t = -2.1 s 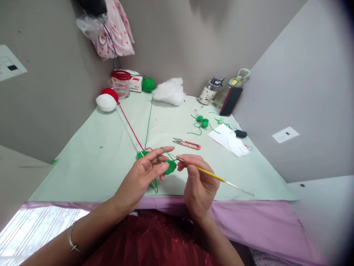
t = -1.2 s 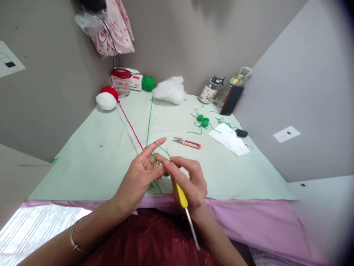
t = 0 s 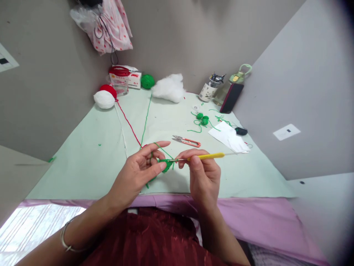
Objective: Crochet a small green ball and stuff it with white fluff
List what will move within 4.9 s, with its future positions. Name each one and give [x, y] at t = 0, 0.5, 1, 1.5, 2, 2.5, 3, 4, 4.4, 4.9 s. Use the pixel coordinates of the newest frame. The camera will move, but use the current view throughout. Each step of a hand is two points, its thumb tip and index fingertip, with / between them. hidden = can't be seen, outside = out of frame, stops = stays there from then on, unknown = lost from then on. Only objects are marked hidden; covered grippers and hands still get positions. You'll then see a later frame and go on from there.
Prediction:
yellow-handled crochet hook: [209, 156] [209, 156] [211, 165] [190, 212] [214, 165] [188, 190] [203, 154] [210, 171] [185, 201] [205, 164]
small green crochet piece: [166, 166] [166, 165] [162, 163] [160, 162] [162, 164] [163, 169] [167, 164] [164, 165] [165, 171] [165, 164]
right hand: [193, 156]/[183, 158] [192, 156]/[183, 158] [187, 163]/[178, 163] [171, 180]/[163, 172] [191, 161]/[182, 161] [175, 167]/[168, 161] [187, 152]/[180, 154] [184, 165]/[174, 164] [173, 172]/[164, 168] [183, 158]/[174, 159]

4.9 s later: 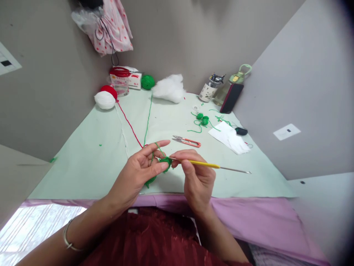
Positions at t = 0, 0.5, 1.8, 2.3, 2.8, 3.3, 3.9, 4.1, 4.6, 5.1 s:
yellow-handled crochet hook: [205, 164] [204, 157] [209, 155] [199, 186] [181, 190] [202, 163] [201, 156] [203, 158] [208, 153] [188, 196]
left hand: [170, 161]/[169, 142] [173, 164]/[173, 142] [165, 159]/[170, 147] [168, 159]/[171, 146] [168, 158]/[169, 144] [170, 160]/[173, 144] [172, 163]/[174, 146] [168, 159]/[174, 147] [165, 161]/[169, 149] [170, 162]/[170, 143]
right hand: [183, 158]/[174, 159] [186, 156]/[178, 157] [192, 154]/[182, 157] [178, 168]/[170, 163] [169, 167]/[164, 160] [179, 159]/[172, 158] [185, 155]/[177, 158] [185, 155]/[176, 156] [192, 153]/[182, 157] [174, 170]/[166, 165]

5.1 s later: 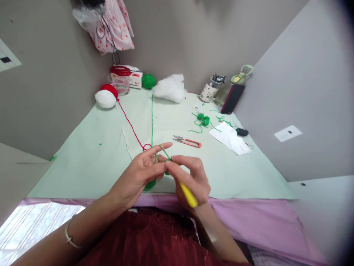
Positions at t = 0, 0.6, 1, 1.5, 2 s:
yellow-handled crochet hook: [189, 197] [207, 159] [201, 165] [208, 154] [200, 188]
right hand: [174, 170]/[167, 165] [188, 157]/[180, 159] [181, 160]/[174, 159] [192, 153]/[183, 158] [179, 170]/[172, 164]

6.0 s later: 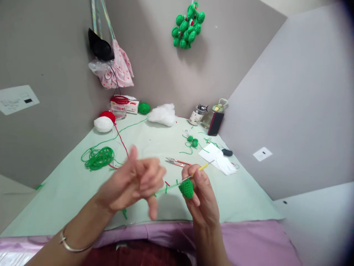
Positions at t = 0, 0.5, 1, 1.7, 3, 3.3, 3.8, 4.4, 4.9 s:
yellow-handled crochet hook: [203, 168] [195, 175] [196, 176] [205, 182] [199, 181] [197, 176] [194, 181] [194, 175] [199, 198]
small green crochet piece: [186, 188] [172, 187] [166, 187] [163, 186] [163, 189] [159, 189] [164, 188] [164, 187] [159, 185]
left hand: [141, 143]/[145, 183] [168, 185]/[172, 165] [167, 187]/[170, 163] [164, 185]/[170, 167] [167, 182]/[165, 160] [165, 184]/[170, 166] [168, 186]/[166, 162] [164, 179]/[166, 163] [161, 182]/[163, 165]
right hand: [195, 168]/[189, 176] [188, 171]/[179, 176] [186, 173]/[178, 177] [188, 179]/[178, 182] [184, 177]/[176, 180] [188, 174]/[182, 179] [179, 179]/[171, 178] [185, 173]/[176, 177] [177, 189]/[166, 188]

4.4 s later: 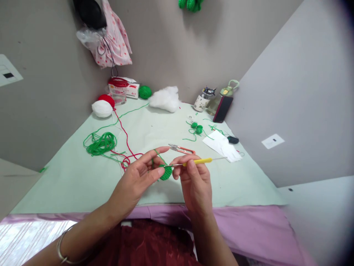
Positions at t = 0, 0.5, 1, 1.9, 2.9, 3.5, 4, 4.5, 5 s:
yellow-handled crochet hook: [200, 161] [204, 185] [208, 171] [198, 160] [211, 171] [207, 173] [202, 171] [207, 168] [197, 159]
small green crochet piece: [166, 173] [161, 171] [163, 171] [166, 171] [159, 171] [161, 174] [165, 177] [159, 170] [161, 173]
left hand: [166, 165]/[168, 148] [164, 167]/[165, 150] [165, 164]/[166, 148] [165, 168]/[170, 151] [162, 164]/[166, 148] [165, 167]/[166, 149] [166, 168]/[168, 151] [165, 163]/[167, 152] [167, 173]/[168, 150]
right hand: [189, 158]/[180, 163] [180, 175]/[168, 173] [185, 166]/[175, 167] [185, 157]/[177, 161] [187, 168]/[177, 168] [185, 171]/[175, 167] [183, 167]/[173, 169] [186, 166]/[176, 165] [186, 158]/[177, 164]

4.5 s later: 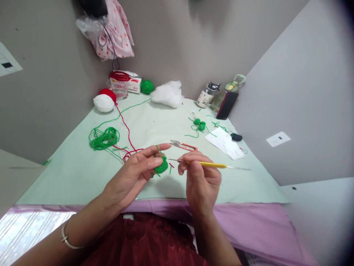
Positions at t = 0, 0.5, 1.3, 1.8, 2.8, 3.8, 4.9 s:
yellow-handled crochet hook: [211, 165] [200, 155] [183, 206] [203, 170] [205, 157] [184, 192] [204, 177]
small green crochet piece: [161, 166] [163, 168] [166, 167] [167, 168] [166, 170] [164, 173] [163, 168]
left hand: [167, 159]/[170, 148] [169, 169]/[170, 146] [168, 164]/[171, 144] [170, 165]/[172, 144] [169, 164]/[171, 149] [170, 163]/[170, 145] [166, 167]/[169, 148]
right hand: [188, 162]/[179, 161] [189, 154]/[180, 160] [174, 176]/[163, 171] [180, 164]/[172, 163] [192, 156]/[182, 159] [170, 170]/[165, 164] [179, 170]/[169, 166]

